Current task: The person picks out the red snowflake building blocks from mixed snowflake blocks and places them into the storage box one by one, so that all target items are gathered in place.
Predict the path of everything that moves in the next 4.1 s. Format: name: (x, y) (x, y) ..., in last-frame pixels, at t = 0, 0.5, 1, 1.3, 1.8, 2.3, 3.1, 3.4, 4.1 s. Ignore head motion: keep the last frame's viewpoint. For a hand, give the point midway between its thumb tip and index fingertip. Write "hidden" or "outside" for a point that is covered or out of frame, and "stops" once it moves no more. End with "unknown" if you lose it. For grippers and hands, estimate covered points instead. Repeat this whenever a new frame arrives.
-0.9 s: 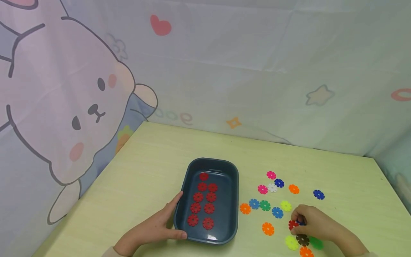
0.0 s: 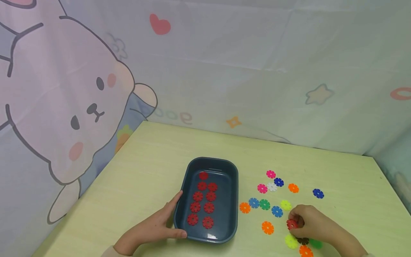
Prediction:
red snowflake block: (292, 224) (288, 218) (277, 204) (267, 195) (252, 185) (237, 178) (221, 171) (219, 169) (215, 172)
right hand: (282, 222) (277, 216) (269, 202) (260, 194) (246, 185) (232, 178) (216, 171) (214, 170) (213, 172)

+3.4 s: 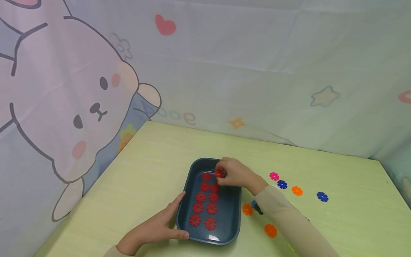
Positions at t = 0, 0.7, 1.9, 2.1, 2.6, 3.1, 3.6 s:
right hand: (216, 173) (214, 175) (213, 176) (211, 174) (216, 174) (241, 179) (267, 188)

